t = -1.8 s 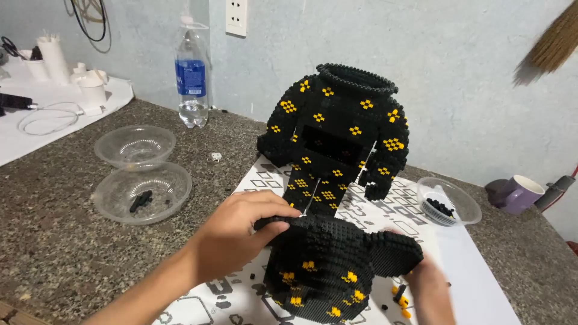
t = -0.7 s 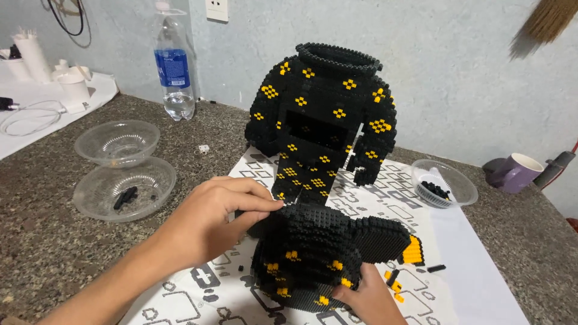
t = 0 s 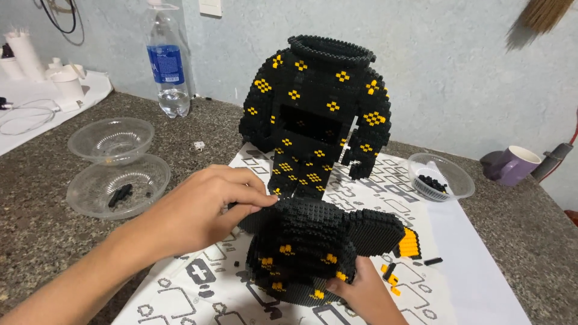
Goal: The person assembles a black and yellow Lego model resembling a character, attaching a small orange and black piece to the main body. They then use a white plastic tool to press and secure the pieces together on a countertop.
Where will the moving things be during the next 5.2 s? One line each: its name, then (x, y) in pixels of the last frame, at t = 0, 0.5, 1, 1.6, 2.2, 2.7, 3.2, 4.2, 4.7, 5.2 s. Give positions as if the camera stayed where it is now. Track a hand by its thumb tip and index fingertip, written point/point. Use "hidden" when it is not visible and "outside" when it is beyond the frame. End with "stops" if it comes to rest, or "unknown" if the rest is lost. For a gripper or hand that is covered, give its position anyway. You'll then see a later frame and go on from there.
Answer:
white plastic hammer: hidden hidden hidden hidden hidden hidden hidden (202, 243) (199, 255) (238, 212)
left hand: (260, 211)/(277, 207) (266, 209)/(277, 206) (261, 207)/(263, 217) (267, 215)/(265, 216) (259, 205)/(251, 220) (264, 216)/(271, 207) (272, 221)/(279, 209) (212, 195)/(221, 186) (193, 259)/(201, 245) (206, 224)/(224, 204)
right hand: (319, 275)/(338, 267) (325, 275)/(344, 275) (330, 275)/(351, 276) (331, 271)/(358, 278) (335, 266)/(356, 275) (358, 248)/(357, 227) (352, 245)/(354, 208) (358, 250)/(352, 228) (357, 252)/(361, 226) (353, 255)/(348, 225)

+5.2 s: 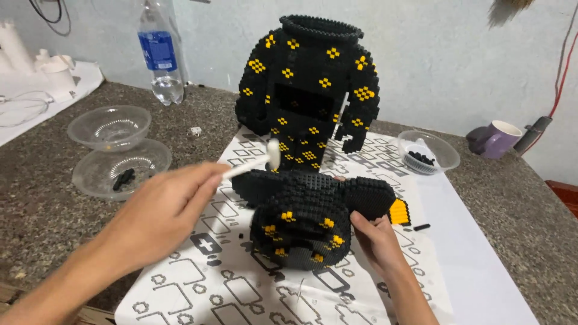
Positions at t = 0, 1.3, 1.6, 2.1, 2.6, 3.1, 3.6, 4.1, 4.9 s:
white plastic hammer: (248, 166) (252, 168) (253, 163) (242, 162) (238, 155) (246, 151) (257, 170) (260, 160) (210, 215)
left hand: (218, 182)/(232, 168) (211, 199)/(242, 165) (213, 196)/(243, 159) (199, 199)/(225, 161) (187, 201)/(225, 159) (207, 193)/(229, 148) (218, 205)/(249, 168) (223, 196)/(250, 160) (196, 233)/(204, 216)

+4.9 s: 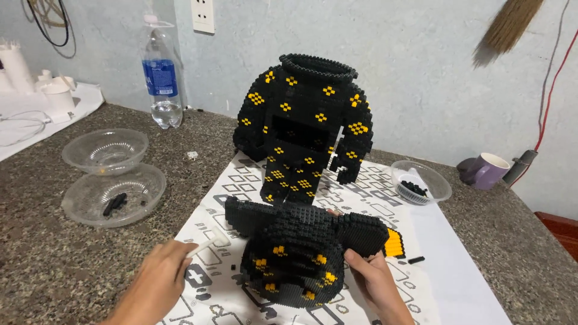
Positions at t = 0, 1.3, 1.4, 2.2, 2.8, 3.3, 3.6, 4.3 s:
small orange and black brick tray: (394, 244) (394, 244) (394, 244) (396, 242) (395, 243) (392, 242) (391, 245) (415, 283)
left hand: (186, 266)/(196, 247) (248, 225)/(252, 205) (247, 223)/(251, 202) (246, 217)/(248, 194) (246, 219)/(246, 193) (244, 226)/(242, 192) (231, 236)/(222, 204) (413, 310)/(411, 279)
right hand: (345, 249)/(342, 228) (351, 253)/(345, 224) (350, 254)/(349, 229) (398, 236)/(397, 223) (432, 245)/(423, 244) (389, 248)/(410, 239) (382, 251)/(394, 251) (417, 309)/(390, 279)

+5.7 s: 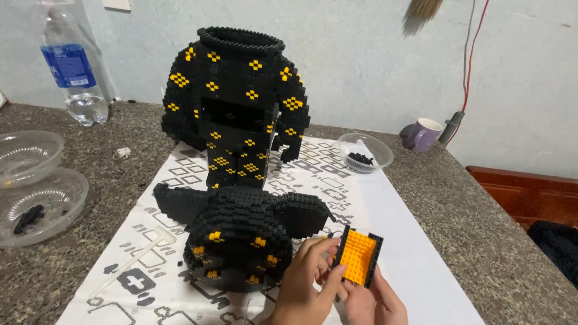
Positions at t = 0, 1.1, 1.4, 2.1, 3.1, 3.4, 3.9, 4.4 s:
small orange and black brick tray: (358, 257) (357, 266) (368, 273) (361, 265) (361, 253) (363, 254) (363, 255) (359, 249)
left hand: (342, 265)/(338, 240) (339, 259)/(334, 228) (345, 261)/(350, 246) (340, 257)/(341, 238) (351, 280)/(357, 269) (353, 278)/(355, 275) (352, 283)/(355, 278) (343, 276)/(345, 277)
right hand: (374, 266)/(346, 246) (373, 272)/(350, 248) (390, 268)/(352, 257) (379, 263)/(352, 254) (370, 267)/(348, 250) (369, 272)/(351, 252) (364, 272)/(354, 252) (356, 263)/(352, 245)

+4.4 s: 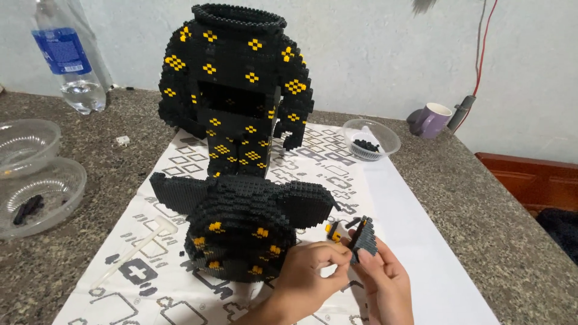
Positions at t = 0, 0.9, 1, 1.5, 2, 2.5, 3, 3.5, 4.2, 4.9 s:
left hand: (346, 266)/(348, 267) (346, 264)/(353, 249) (347, 264)/(354, 250) (343, 266)/(348, 250) (347, 264)/(354, 253) (332, 258)/(345, 253) (348, 256)/(355, 246) (349, 257)/(354, 250) (355, 264)/(355, 265) (333, 244)/(345, 254)

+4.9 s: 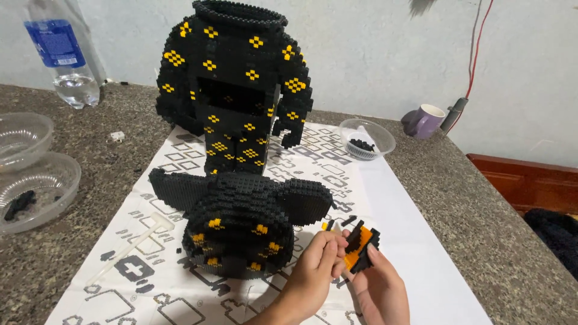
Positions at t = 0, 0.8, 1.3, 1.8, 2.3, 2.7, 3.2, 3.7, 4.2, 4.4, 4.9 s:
small orange and black brick tray: (361, 246) (356, 249) (361, 246) (358, 245) (362, 246) (357, 251) (357, 251) (358, 246) (333, 240) (335, 246) (335, 246)
left hand: (332, 241)/(344, 251) (356, 262)/(348, 272) (353, 262)/(349, 270) (350, 258)/(345, 269) (354, 262)/(350, 267) (345, 261)/(347, 262) (346, 260)/(348, 258) (341, 252)/(333, 256) (336, 249)/(330, 246) (333, 247)/(332, 239) (340, 256)/(334, 223)
right hand: (368, 246)/(346, 233) (365, 249)/(351, 240) (359, 250)/(360, 233) (356, 249)/(361, 232) (365, 251)/(363, 235) (353, 261)/(359, 235) (354, 260)/(360, 235) (350, 241)/(360, 226) (326, 245)/(331, 216) (339, 235)/(342, 217) (342, 238)/(343, 220)

